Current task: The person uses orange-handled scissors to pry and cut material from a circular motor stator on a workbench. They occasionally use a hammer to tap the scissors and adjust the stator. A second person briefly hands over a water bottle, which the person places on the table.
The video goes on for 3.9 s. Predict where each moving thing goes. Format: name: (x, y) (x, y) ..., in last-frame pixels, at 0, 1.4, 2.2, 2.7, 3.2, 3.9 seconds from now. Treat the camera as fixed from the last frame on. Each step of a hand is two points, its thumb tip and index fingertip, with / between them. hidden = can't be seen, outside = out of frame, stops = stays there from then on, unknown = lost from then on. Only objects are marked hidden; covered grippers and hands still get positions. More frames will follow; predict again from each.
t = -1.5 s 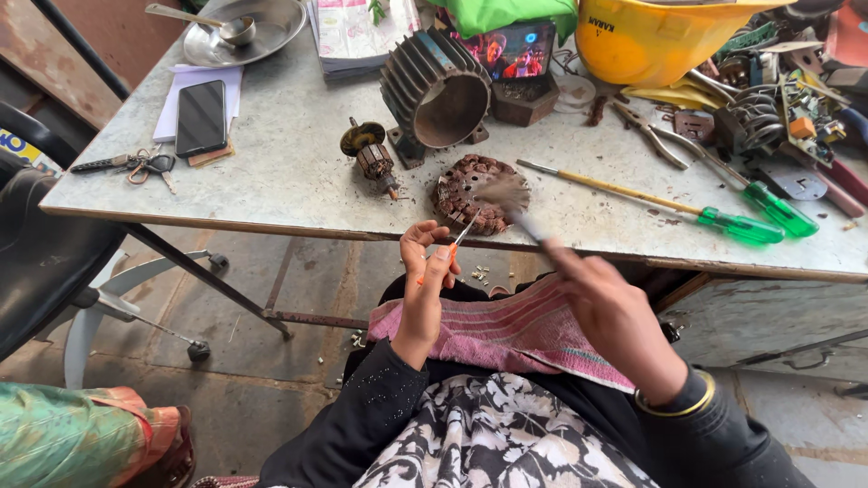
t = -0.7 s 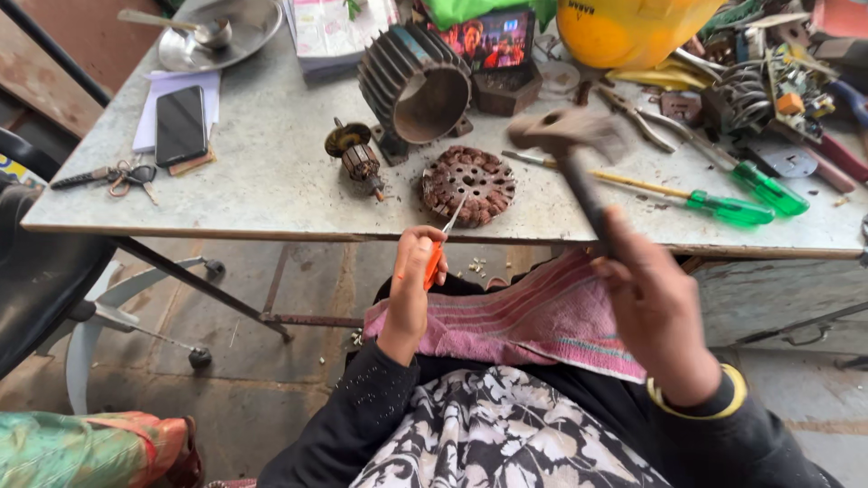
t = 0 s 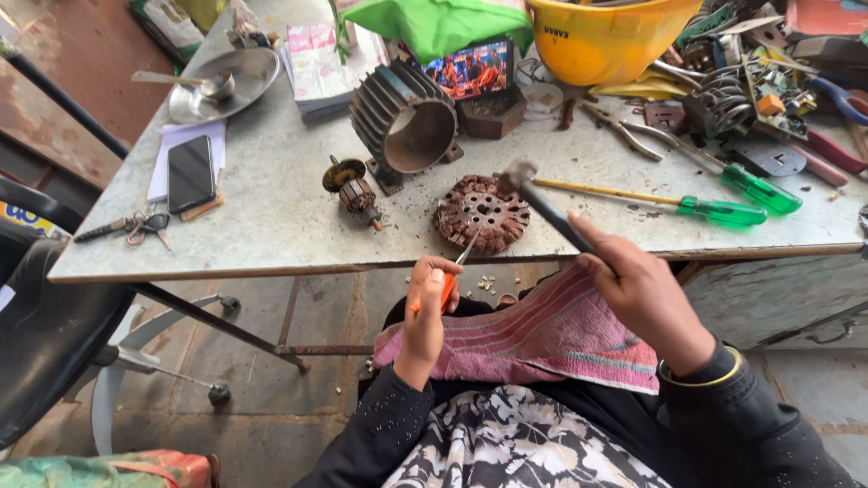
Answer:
metal claw hammer: (570, 233) (538, 260) (578, 237) (606, 221) (689, 201) (701, 212)
left hand: (435, 273)/(455, 275) (437, 267)/(446, 265) (439, 268)/(444, 267) (451, 275)/(451, 268) (458, 279)/(455, 272) (450, 291)/(456, 277)
right hand: (581, 263)/(574, 211) (564, 310)/(550, 260) (585, 283)/(589, 235) (620, 266)/(613, 214) (706, 217)/(700, 201) (553, 298)/(545, 274)

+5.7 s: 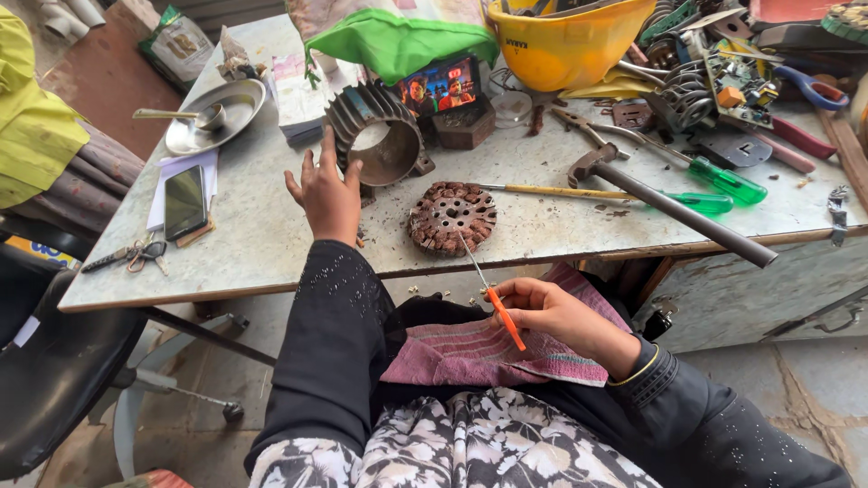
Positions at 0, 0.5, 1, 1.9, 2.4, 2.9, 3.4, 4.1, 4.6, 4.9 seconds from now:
orange-handled scissors: (490, 291) (520, 277) (509, 281) (503, 296) (501, 294) (495, 292) (496, 283) (502, 295) (491, 293) (494, 295)
left hand: (367, 150)/(325, 108) (373, 204)/(321, 161) (446, 260)/(437, 217) (472, 193)/(460, 173) (466, 197)/(448, 184) (459, 195)/(442, 186) (459, 196)/(443, 185) stops
right hand: (503, 314)/(488, 298) (526, 285)/(508, 270) (512, 304)/(502, 291) (506, 324)/(504, 289) (501, 317)/(505, 290) (492, 320)/(505, 282) (495, 307)/(500, 273) (499, 317)/(500, 281) (490, 312)/(512, 305) (491, 317)/(500, 280)

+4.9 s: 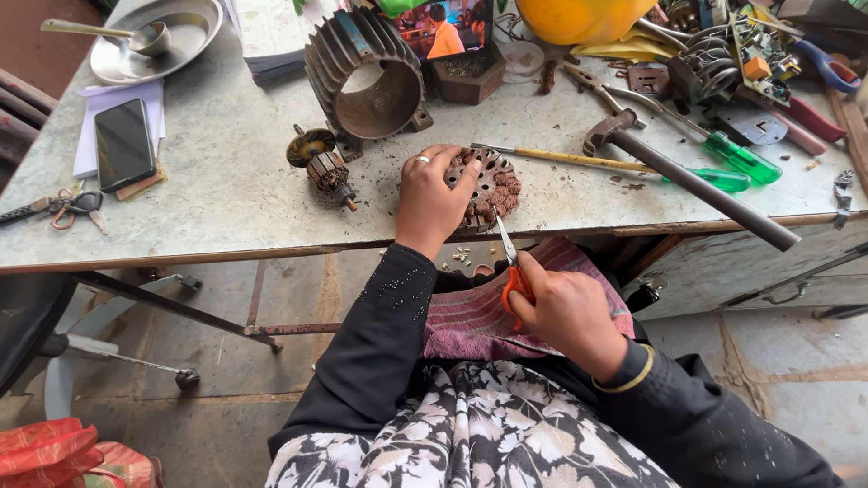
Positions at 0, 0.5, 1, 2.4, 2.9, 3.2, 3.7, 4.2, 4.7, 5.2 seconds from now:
orange-handled scissors: (514, 270) (527, 246) (546, 255) (581, 271) (597, 260) (596, 258) (603, 259) (615, 247) (608, 228) (602, 219)
circular motor stator with copper windings: (475, 187) (475, 187) (475, 187) (475, 187) (475, 187) (480, 192) (494, 188) (503, 189) (501, 185) (488, 183)
left hand: (475, 164)/(457, 148) (477, 161)/(457, 146) (439, 147)/(429, 126) (473, 169)/(468, 159) (469, 240)/(474, 188) (470, 241)/(475, 189) (519, 229)/(496, 187) (536, 157)/(498, 136) (524, 145)/(501, 136) (508, 153)/(489, 143)
right hand: (510, 294)/(520, 255) (524, 272)/(511, 248) (543, 289)/(537, 251) (590, 300)/(577, 256) (594, 286)/(589, 243) (595, 286)/(589, 244) (601, 288)/(596, 244) (617, 279)/(613, 241) (601, 258)/(601, 197) (593, 251)/(602, 205)

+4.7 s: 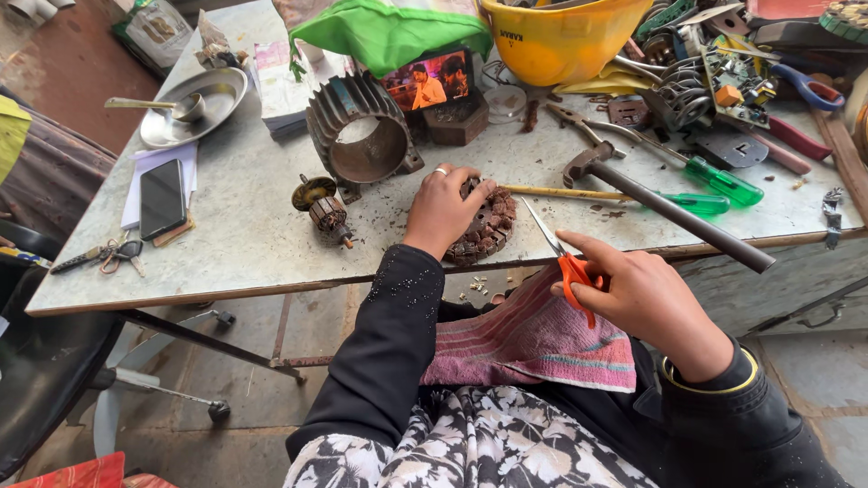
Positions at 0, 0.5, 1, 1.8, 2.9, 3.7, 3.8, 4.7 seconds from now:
orange-handled scissors: (566, 259) (557, 251) (570, 247) (573, 267) (373, 205) (451, 309) (448, 309) (458, 309)
left hand: (492, 183)/(474, 176) (477, 191)/(463, 182) (476, 192)/(463, 184) (479, 189)/(466, 172) (357, 200)/(373, 184) (452, 302)/(468, 278) (446, 302)/(461, 277) (457, 305)/(475, 285)
right hand: (558, 289)/(559, 230) (549, 282)/(558, 237) (565, 276)/(564, 216) (576, 284)/(576, 234) (533, 287)/(531, 222) (484, 361)/(459, 293) (478, 368)/(455, 295) (491, 359)/(464, 297)

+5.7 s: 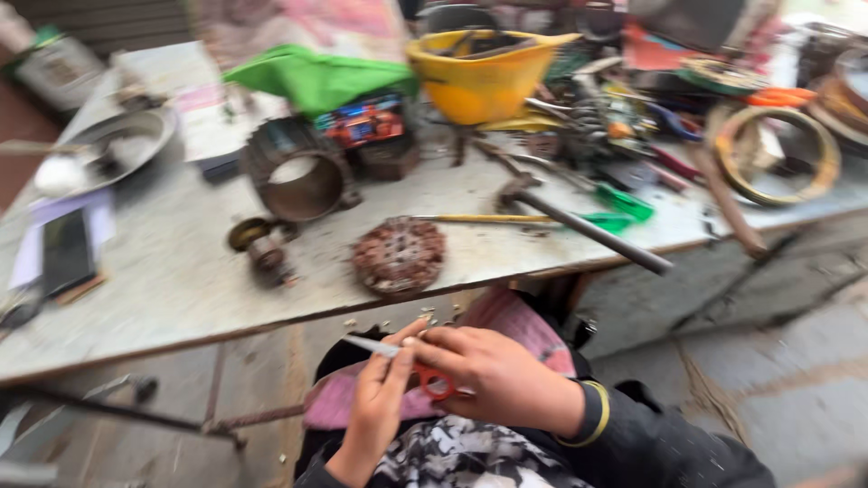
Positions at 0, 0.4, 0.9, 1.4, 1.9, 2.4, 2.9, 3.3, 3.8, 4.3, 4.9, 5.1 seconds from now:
orange-handled scissors: (410, 358) (410, 356) (472, 277) (497, 232) (491, 233) (499, 237) (497, 240) (501, 244) (486, 253) stops
left hand: (406, 350)/(423, 327) (408, 350)/(422, 326) (413, 359)/(401, 303) (362, 307)/(352, 273) (373, 213)/(371, 196) (370, 217)/(369, 200) (375, 219)/(370, 200) (376, 214)/(373, 198) (369, 229)/(366, 209) (368, 238)/(367, 220) (373, 243)/(370, 225) (374, 244)/(371, 226)
right hand: (443, 409)/(411, 352) (436, 406)/(407, 349) (472, 316)/(470, 258) (494, 270)/(508, 230) (485, 266)/(496, 222) (491, 268)/(504, 230) (490, 268)/(502, 229) (493, 276)/(500, 231) (480, 268)/(486, 226) (478, 279)/(486, 234) (479, 284)/(488, 240) (480, 285)/(489, 241)

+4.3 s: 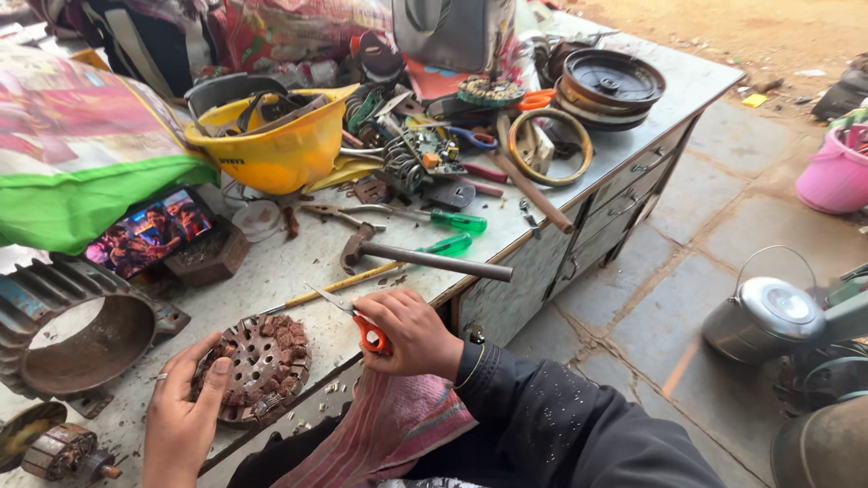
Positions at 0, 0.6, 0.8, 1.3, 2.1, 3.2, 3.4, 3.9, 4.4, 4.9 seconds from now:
orange-handled scissors: (359, 320) (362, 323) (365, 322) (365, 322) (382, 332) (365, 326) (368, 328) (365, 319) stops
left hand: (224, 359)/(215, 336) (231, 363)/(221, 341) (234, 363)/(223, 341) (235, 364)/(224, 344) (239, 366)/(230, 348) (238, 371)/(225, 348) (236, 372)/(225, 350) (237, 374)/(213, 347) (239, 373)/(220, 347) (240, 372)/(220, 349)

